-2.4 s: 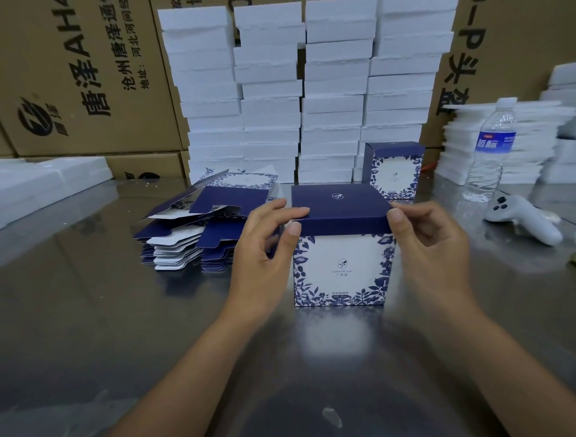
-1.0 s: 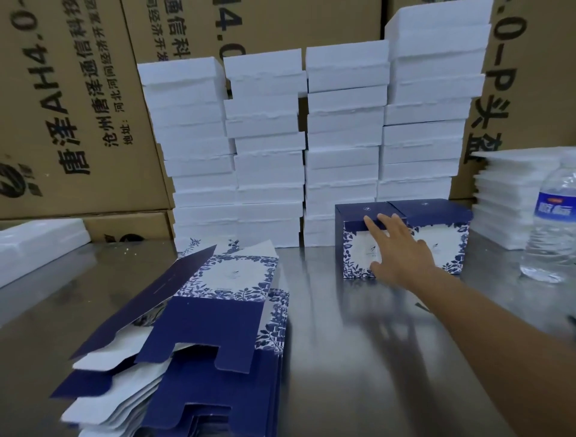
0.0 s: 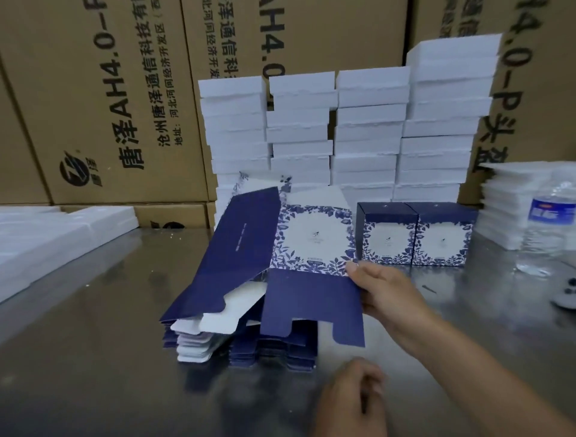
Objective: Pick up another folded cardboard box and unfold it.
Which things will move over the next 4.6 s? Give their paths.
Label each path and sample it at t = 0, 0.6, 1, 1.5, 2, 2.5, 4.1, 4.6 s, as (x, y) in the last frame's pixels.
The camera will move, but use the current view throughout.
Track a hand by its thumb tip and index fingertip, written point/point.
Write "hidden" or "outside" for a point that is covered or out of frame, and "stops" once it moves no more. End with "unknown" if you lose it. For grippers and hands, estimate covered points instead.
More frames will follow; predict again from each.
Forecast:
navy and white floral folding carton: hidden (412, 301) (399, 302) (392, 319) (404, 351) (405, 373) (398, 376) (492, 419)

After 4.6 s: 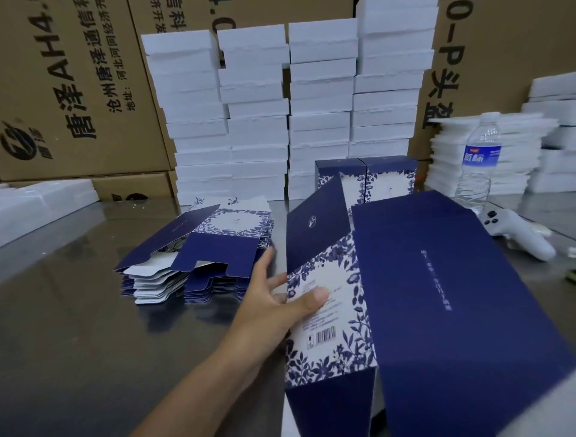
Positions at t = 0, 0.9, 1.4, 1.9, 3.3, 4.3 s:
navy and white floral folding carton: (387, 302) (343, 313) (332, 311) (336, 292) (327, 256) (314, 268)
left hand: (329, 309)/(283, 238) (247, 250)/(261, 276) (234, 252)/(240, 279) (246, 257)/(258, 282) (240, 255)/(252, 278) (256, 260)/(279, 280)

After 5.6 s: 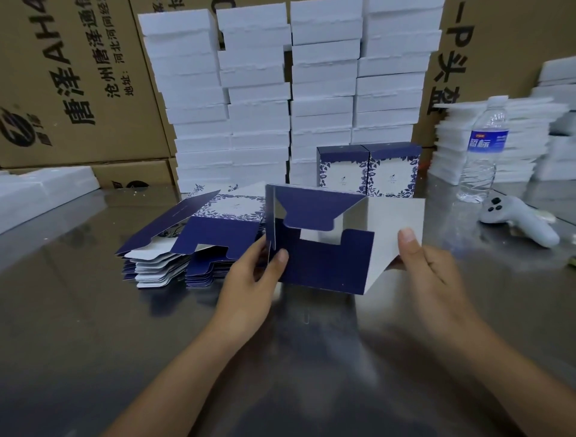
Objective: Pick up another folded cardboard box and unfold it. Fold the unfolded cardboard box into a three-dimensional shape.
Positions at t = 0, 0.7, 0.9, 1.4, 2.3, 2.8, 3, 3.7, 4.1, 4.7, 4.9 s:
navy and white floral folding carton: (324, 237) (313, 238) (315, 238) (324, 231) (326, 236) (320, 238) (322, 237) (334, 246) (317, 245) (344, 248) (346, 248)
left hand: (287, 251)/(291, 241) (285, 268)/(281, 257) (294, 273)/(291, 277) (309, 269)/(297, 260) (329, 280)/(325, 276) (329, 286)/(328, 284) (326, 287)/(325, 286) (303, 267)/(280, 222) (317, 252)/(286, 213) (315, 257)/(310, 227) (324, 262)/(316, 230)
right hand: (398, 227)/(368, 266) (356, 260)/(367, 294) (356, 264)/(367, 293) (350, 265)/(360, 298) (334, 280)/(350, 307) (328, 293)/(339, 313) (326, 288)/(342, 310) (352, 276)/(373, 228) (345, 322)/(356, 216) (387, 247)/(395, 267) (391, 242)/(387, 259)

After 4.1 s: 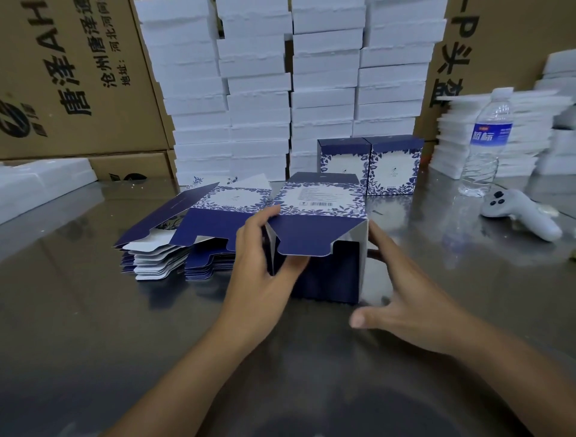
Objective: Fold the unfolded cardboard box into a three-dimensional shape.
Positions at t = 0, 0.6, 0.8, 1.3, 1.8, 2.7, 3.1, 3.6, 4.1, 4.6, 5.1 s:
navy and white floral folding carton: (320, 237) (347, 239) (350, 240) (344, 236) (328, 236) (314, 236) (312, 235) (331, 242) (353, 246) (347, 250) (345, 251)
left hand: (320, 243)/(288, 204) (319, 249)/(313, 218) (328, 254)/(319, 221) (314, 271)/(311, 213) (318, 252)/(293, 213) (287, 225)/(272, 216) (282, 217)/(269, 217) (322, 244)/(298, 219) (318, 258)/(303, 226) (312, 251)/(283, 278) (300, 240)/(274, 278)
right hand: (348, 314)/(359, 208) (391, 239)/(398, 260) (395, 234)/(390, 252) (380, 248)/(393, 274) (360, 271)/(386, 296) (349, 288)/(374, 302) (350, 290)/(376, 306) (365, 245)/(364, 220) (395, 214)/(394, 204) (391, 222)/(381, 234) (398, 222)/(387, 239)

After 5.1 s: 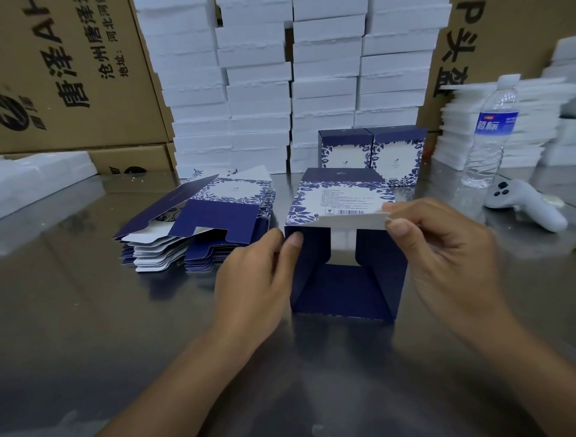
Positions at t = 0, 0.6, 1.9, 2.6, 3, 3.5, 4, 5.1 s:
navy and white floral folding carton: (345, 241) (343, 242) (343, 239) (346, 238) (349, 237) (346, 241) (347, 241) (346, 259)
left hand: (299, 230)/(273, 268) (289, 225)/(275, 257) (310, 263)/(276, 285) (309, 284)/(292, 289) (307, 294)/(292, 298) (267, 242)/(279, 236) (308, 262)/(307, 209) (325, 241)/(330, 232)
right hand: (399, 209)/(387, 228) (393, 209)/(384, 227) (391, 211)/(380, 227) (387, 212)/(382, 225) (394, 210)/(391, 228) (398, 211)/(378, 215) (394, 214)/(377, 220) (357, 235)/(351, 224)

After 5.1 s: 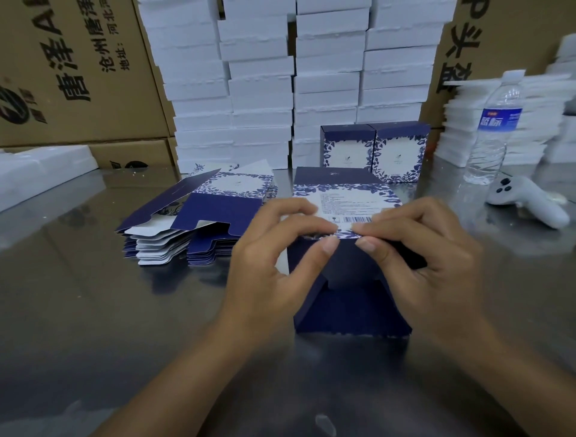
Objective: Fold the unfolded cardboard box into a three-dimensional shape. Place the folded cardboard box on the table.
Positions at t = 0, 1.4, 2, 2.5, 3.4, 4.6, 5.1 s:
navy and white floral folding carton: (351, 252) (345, 244) (341, 237) (339, 236) (335, 233) (409, 156) (347, 193)
left hand: (330, 234)/(335, 225) (310, 229)/(307, 219) (294, 218)/(300, 212) (322, 245)/(308, 185) (294, 226)/(281, 184) (343, 251)/(283, 155) (361, 269)/(314, 181)
right hand: (362, 228)/(356, 217) (377, 222)/(375, 215) (393, 213)/(382, 204) (355, 255)/(374, 200) (406, 195)/(407, 182) (376, 220)/(391, 226) (337, 253)/(343, 262)

